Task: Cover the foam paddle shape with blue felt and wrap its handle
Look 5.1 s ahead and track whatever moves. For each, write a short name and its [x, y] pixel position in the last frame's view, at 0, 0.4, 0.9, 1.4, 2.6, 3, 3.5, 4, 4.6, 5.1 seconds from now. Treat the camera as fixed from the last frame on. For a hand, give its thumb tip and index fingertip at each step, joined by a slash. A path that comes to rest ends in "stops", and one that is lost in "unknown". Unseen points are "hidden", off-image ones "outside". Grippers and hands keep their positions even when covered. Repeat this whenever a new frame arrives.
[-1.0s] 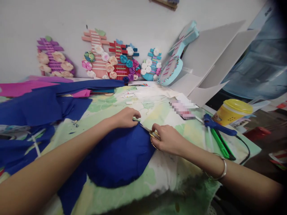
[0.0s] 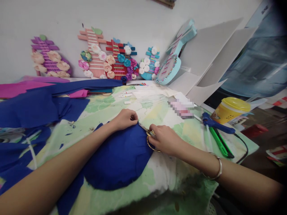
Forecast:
gold-handled scissors: [148, 131] [148, 130] [153, 135] [159, 141] [157, 139] [159, 138] [163, 147] [162, 148] [155, 146] [153, 144]
foam paddle covered in blue felt: [119, 156] [119, 156] [119, 163] [120, 171] [119, 170] [119, 171] [120, 172] stops
left hand: [136, 121]/[137, 122] [137, 121]/[137, 123] [141, 126]/[141, 127] [145, 131]/[145, 133] [138, 130]/[137, 132] [139, 131]/[138, 133] [138, 139]/[143, 135] [141, 134]/[142, 138] stops
right hand: [150, 135]/[151, 132] [149, 135]/[150, 132] [155, 141]/[156, 136] [163, 148]/[160, 141] [161, 144]/[158, 138] [164, 143]/[159, 138] [169, 153]/[165, 150] [167, 156]/[165, 152] [160, 154]/[156, 147] [157, 152]/[153, 147]

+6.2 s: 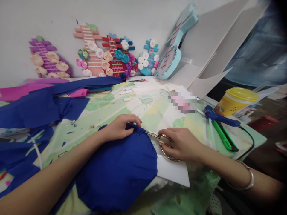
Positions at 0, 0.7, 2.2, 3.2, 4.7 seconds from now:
gold-handled scissors: [158, 136] [155, 136] [154, 134] [151, 133] [183, 126]
foam paddle covered in blue felt: [119, 167] [119, 167] [120, 166] [119, 163] [127, 122]
left hand: [133, 128]/[141, 129] [138, 125]/[142, 130] [135, 124]/[139, 130] [133, 123]/[136, 123] [109, 68]/[105, 87]
right hand: [164, 144]/[159, 137] [159, 141]/[155, 138] [159, 140]/[154, 135] [155, 137]/[151, 134] [189, 141]/[185, 120]

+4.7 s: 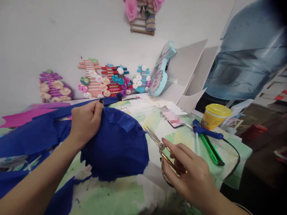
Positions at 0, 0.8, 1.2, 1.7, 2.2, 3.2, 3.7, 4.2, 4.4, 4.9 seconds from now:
gold-handled scissors: [161, 146] [136, 127] [135, 128] [132, 126] [132, 126] [133, 129] [136, 135] [139, 134] [141, 135] [144, 135]
foam paddle covered in blue felt: [117, 145] [104, 138] [103, 139] [102, 138] [102, 140] [104, 154] [103, 165] [105, 171] [106, 172] [107, 173]
left hand: [102, 102]/[98, 116] [66, 111]/[68, 124] [63, 111]/[66, 124] [65, 112]/[68, 124] [66, 112]/[69, 126] [80, 113]/[82, 124] [100, 118]/[97, 122] [111, 124]/[103, 131] [115, 130]/[103, 130] [112, 126]/[103, 128]
right hand: [167, 160]/[163, 141] [141, 131]/[136, 122] [140, 132]/[136, 122] [137, 131]/[133, 121] [138, 130]/[133, 121] [137, 133]/[133, 123] [140, 140]/[135, 130] [142, 137]/[137, 131] [142, 137]/[137, 131] [146, 139]/[139, 132]

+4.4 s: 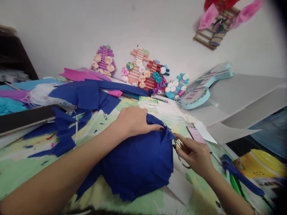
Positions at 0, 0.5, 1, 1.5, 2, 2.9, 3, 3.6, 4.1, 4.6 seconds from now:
gold-handled scissors: [177, 143] [181, 144] [184, 150] [189, 152] [185, 149] [195, 153] [197, 154] [204, 165] [198, 159] [191, 155]
foam paddle covered in blue felt: [139, 159] [138, 161] [137, 162] [140, 164] [140, 165] [146, 165] [148, 163] [153, 166] stops
left hand: [163, 126]/[143, 119] [160, 121]/[144, 117] [165, 124]/[148, 116] [169, 128]/[150, 113] [171, 129]/[150, 113] [161, 130]/[159, 123] [160, 130]/[161, 125] [167, 137]/[169, 128] [164, 137]/[172, 126] [164, 136]/[175, 124]
right hand: [179, 145]/[174, 136] [181, 149]/[176, 139] [184, 153]/[179, 141] [189, 156]/[184, 143] [185, 152]/[182, 139] [197, 162]/[193, 145] [198, 165]/[196, 147] [213, 182]/[202, 157] [203, 173]/[197, 151] [195, 166]/[190, 147]

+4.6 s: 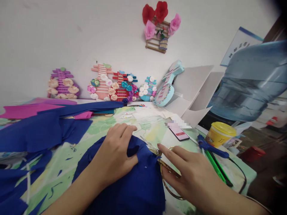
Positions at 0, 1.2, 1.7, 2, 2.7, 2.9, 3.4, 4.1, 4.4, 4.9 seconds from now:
gold-handled scissors: [159, 153] [161, 150] [160, 149] [166, 143] [164, 146] [168, 150] [176, 157] [170, 151] [169, 143] [169, 153]
foam paddle covered in blue felt: [124, 185] [120, 190] [119, 191] [122, 192] [127, 194] [127, 201] [131, 212] [129, 201] [131, 196] [128, 198]
left hand: [132, 146]/[138, 131] [135, 139]/[139, 141] [134, 138]/[137, 141] [134, 141]/[137, 145] [139, 147]/[141, 150] [144, 155]/[147, 159] [149, 169]/[154, 163] [144, 154]/[149, 155] [144, 153]/[147, 158] [155, 179]/[157, 169]
right hand: [163, 163]/[157, 146] [168, 155]/[158, 144] [166, 156]/[156, 144] [171, 151]/[163, 140] [169, 154]/[158, 143] [176, 154]/[162, 145] [186, 161]/[168, 152] [178, 158]/[165, 146] [167, 147]/[166, 144] [167, 154]/[166, 151]

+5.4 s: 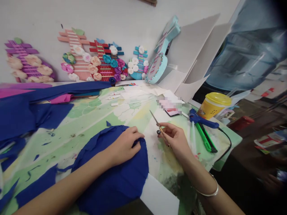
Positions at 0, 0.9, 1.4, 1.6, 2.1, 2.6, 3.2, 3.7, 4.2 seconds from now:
gold-handled scissors: [160, 127] [155, 144] [152, 143] [151, 144] [150, 144] [153, 146] [159, 137] [157, 141] [157, 139]
foam paddle covered in blue felt: [112, 172] [113, 170] [113, 169] [114, 169] [112, 168] [111, 167] [112, 169] [111, 166] [116, 164]
small blue felt offcut: hidden hidden hidden hidden [134, 135] [111, 115] [91, 123] stops
left hand: [137, 142]/[145, 140] [134, 135]/[137, 139] [138, 132]/[141, 137] [139, 134]/[142, 136] [139, 134]/[142, 136] [108, 113]/[113, 114] [140, 139]/[138, 143] [111, 132]/[96, 132] [113, 124]/[110, 130]
right hand: [157, 131]/[158, 126] [159, 153]/[153, 146] [154, 151]/[150, 145] [152, 151]/[149, 146] [149, 150]/[146, 146] [159, 153]/[151, 145] [161, 144]/[157, 136] [162, 147]/[154, 139] [161, 144]/[153, 136]

